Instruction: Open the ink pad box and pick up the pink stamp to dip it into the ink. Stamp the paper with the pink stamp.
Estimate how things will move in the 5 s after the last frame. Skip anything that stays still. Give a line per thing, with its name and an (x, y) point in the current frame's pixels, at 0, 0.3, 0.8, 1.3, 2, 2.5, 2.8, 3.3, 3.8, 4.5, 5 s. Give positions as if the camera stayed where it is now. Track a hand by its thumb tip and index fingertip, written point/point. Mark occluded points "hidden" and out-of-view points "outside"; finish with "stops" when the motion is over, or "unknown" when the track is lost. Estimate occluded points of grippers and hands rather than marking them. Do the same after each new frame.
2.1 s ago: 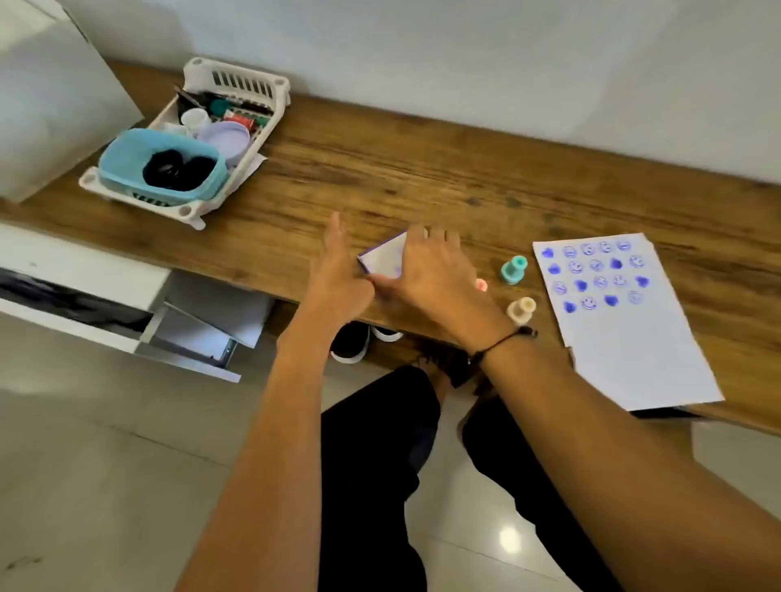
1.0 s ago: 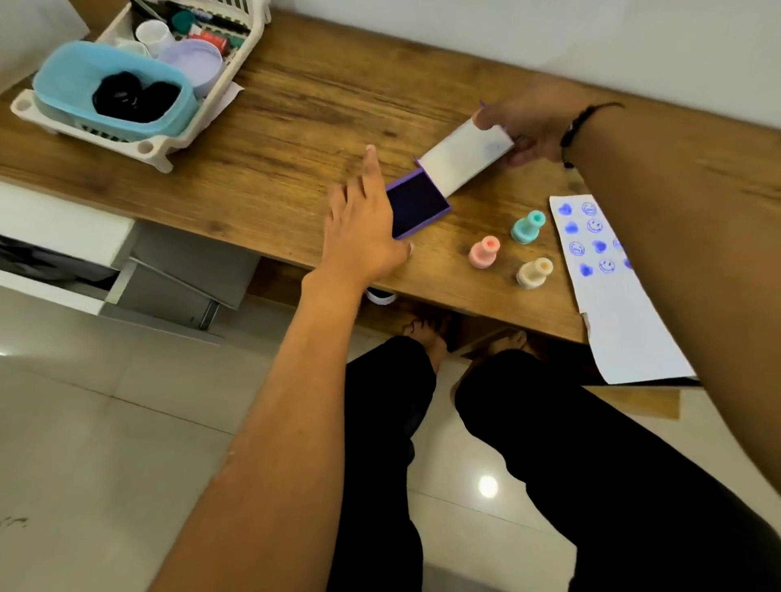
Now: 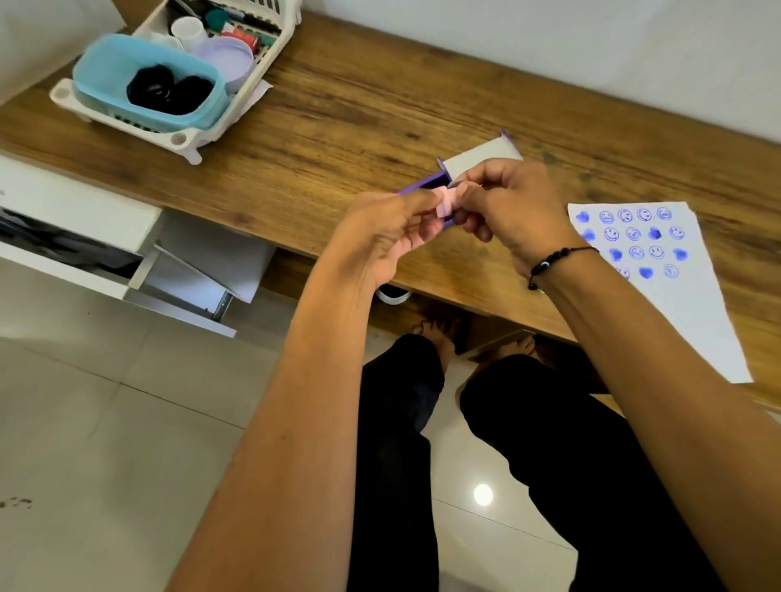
pink stamp: (453, 200) (429, 178) (429, 192) (428, 205) (717, 272) (711, 269) (707, 267) (701, 264) (758, 259) (597, 268) (573, 300)
pink stamp cap: (441, 201) (381, 190) (390, 192) (410, 196) hidden hidden hidden hidden (690, 270) (587, 266) hidden
left hand: (440, 199)/(443, 204) (381, 177)/(379, 184) (391, 177)/(387, 184) (411, 181)/(410, 189) (675, 260)/(673, 270) (656, 261)/(665, 274) (653, 261)/(666, 276) (674, 257)/(680, 273) (689, 256)/(700, 267) (588, 248)/(597, 270) (524, 219)/(540, 235)
right hand: (457, 190)/(450, 193) (436, 170)/(433, 163) (408, 217)/(391, 190) (433, 198)/(424, 183) (731, 269)/(721, 267) (704, 272)/(702, 251) (700, 272)/(700, 248) (722, 256)/(722, 242) (755, 249)/(756, 255) (602, 260)/(596, 258) (558, 255)/(592, 235)

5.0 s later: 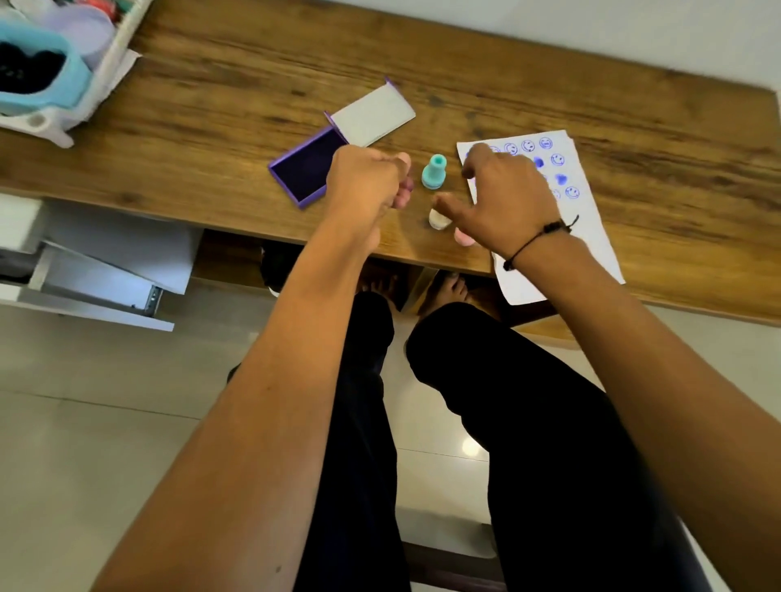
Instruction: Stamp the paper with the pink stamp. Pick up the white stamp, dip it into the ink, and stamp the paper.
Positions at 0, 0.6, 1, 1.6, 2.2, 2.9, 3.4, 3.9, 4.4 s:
white stamp: (439, 217) (380, 162) (321, 118) (384, 127) (444, 136) hidden hidden (542, 166) (506, 152)
white stamp cap: hidden (368, 163) (287, 142) (263, 139) (348, 139) (453, 140) (457, 141) (454, 145) (471, 155)
left hand: (399, 157)/(413, 170) (366, 160)/(373, 165) (282, 134)/(283, 139) (255, 126)/(256, 133) (349, 121)/(350, 121) (449, 132)/(453, 138) (456, 133)/(458, 137) (453, 135)/(454, 139) (469, 147)/(472, 148)
right hand: (436, 188)/(468, 165) (376, 140)/(381, 159) (319, 97)/(314, 93) (300, 173)/(292, 146) (438, 125)/(438, 123) (489, 220)/(499, 203) (486, 221)/(482, 204) (546, 147)/(544, 154) (512, 133)/(507, 139)

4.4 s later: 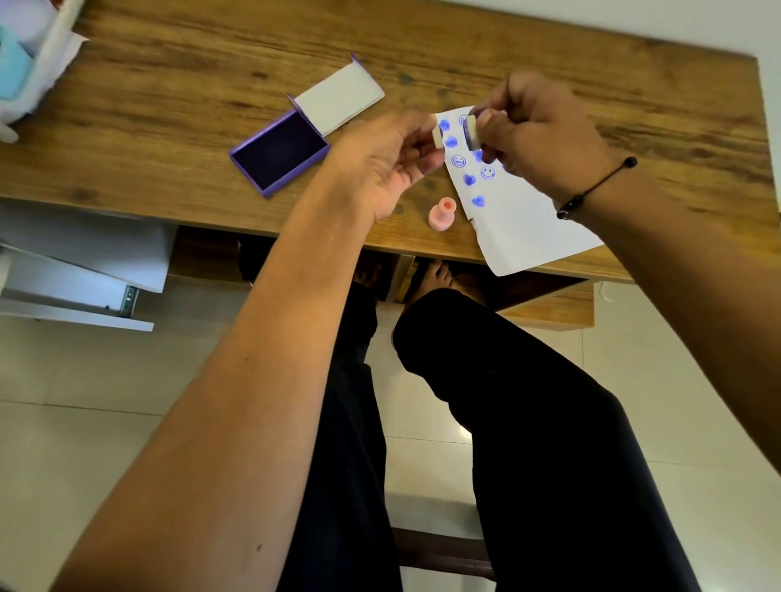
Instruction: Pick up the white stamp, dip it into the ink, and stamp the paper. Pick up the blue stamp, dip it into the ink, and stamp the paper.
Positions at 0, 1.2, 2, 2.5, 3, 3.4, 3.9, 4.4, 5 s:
white stamp: (476, 131) hidden (431, 103) (504, 184) (519, 168) (533, 154) (553, 134) (500, 116) (376, 200)
white stamp cap: (437, 134) (213, 122) (301, 64) hidden hidden hidden (457, 109) (482, 124) hidden
left hand: (435, 126)/(437, 127) (207, 112)/(203, 116) (299, 63)/(313, 70) (485, 138)/(491, 160) (482, 138)/(484, 159) (471, 103)/(490, 127) (447, 95)/(459, 109) (476, 124)/(493, 132) (336, 154)/(341, 156)
right hand: (480, 110)/(474, 116) (255, 149)/(242, 129) (428, 87)/(428, 87) (511, 171)/(506, 165) (494, 184)/(486, 163) (489, 189)/(478, 164) (556, 119)/(552, 125) (499, 104)/(504, 107) (379, 186)/(379, 170)

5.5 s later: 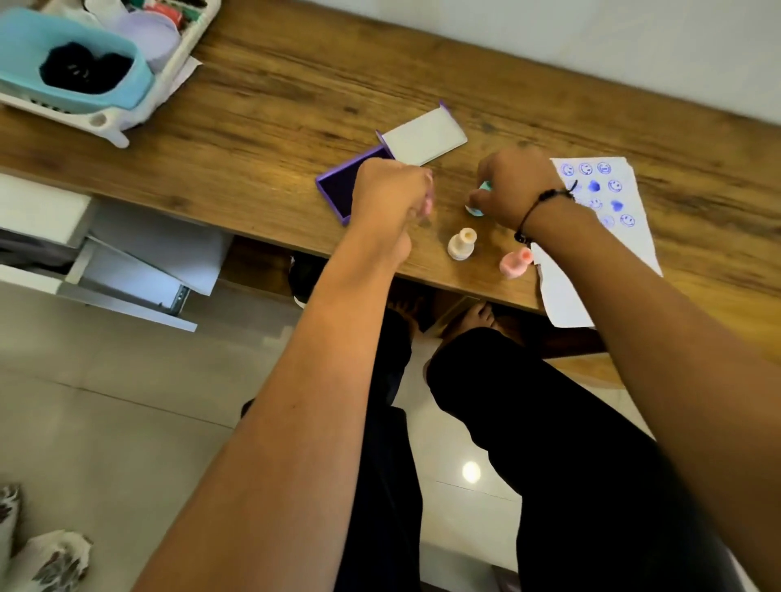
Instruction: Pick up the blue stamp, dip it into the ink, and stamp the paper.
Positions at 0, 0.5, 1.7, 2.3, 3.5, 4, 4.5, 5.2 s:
blue stamp: (478, 199) (413, 156) hidden (512, 150) hidden (678, 197) (667, 201) (597, 171)
blue stamp cap: hidden (399, 165) (317, 151) (441, 143) hidden hidden (593, 192) (573, 174)
left hand: (424, 191)/(436, 184) (396, 156)/(396, 158) (308, 137)/(311, 145) (433, 124)/(446, 135) (564, 199)/(563, 211) (577, 188)/(574, 193) (587, 179)/(600, 195) (572, 168)/(585, 172)
right hand: (467, 190)/(485, 181) (417, 146)/(415, 152) (346, 178)/(331, 153) (505, 144)/(509, 157) (594, 237)/(580, 219) (672, 189)/(663, 195) (658, 185)/(675, 193) (597, 163)/(602, 163)

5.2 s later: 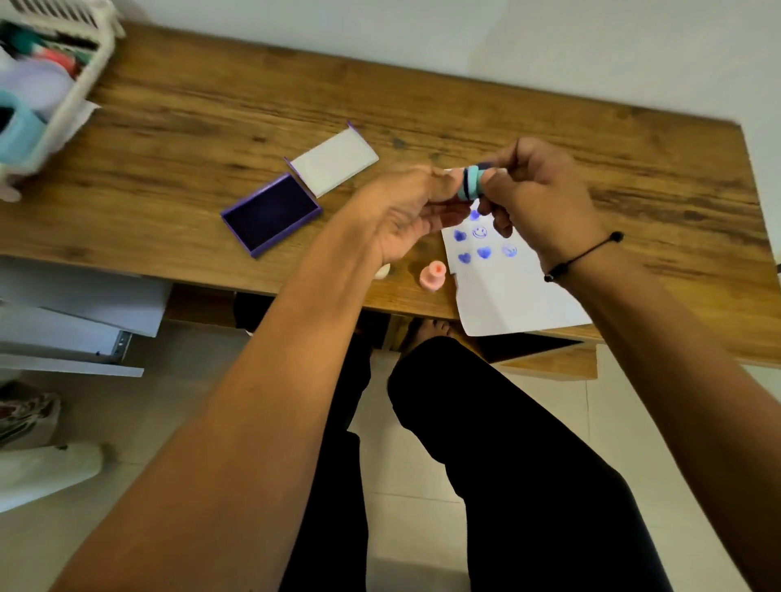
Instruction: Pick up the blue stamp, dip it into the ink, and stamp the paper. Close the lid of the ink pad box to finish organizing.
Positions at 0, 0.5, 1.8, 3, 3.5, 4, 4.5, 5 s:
white ink pad lid: (334, 161) (334, 161) (266, 119) (268, 215) (266, 207) (273, 199) stops
blue stamp: (480, 181) (387, 200) (374, 207) stops
left hand: (461, 179)/(475, 181) (347, 184)/(356, 185) (275, 89)/(291, 128) (190, 158)/(231, 203) (197, 163)/(227, 195) (205, 167)/(226, 196) (209, 168)/(224, 197) (211, 168)/(227, 197)
right hand: (484, 172)/(481, 172) (390, 188)/(390, 178) (283, 101)/(292, 105) (236, 244)/(298, 190) (231, 237)/(290, 185) (241, 224)/(296, 181) stops

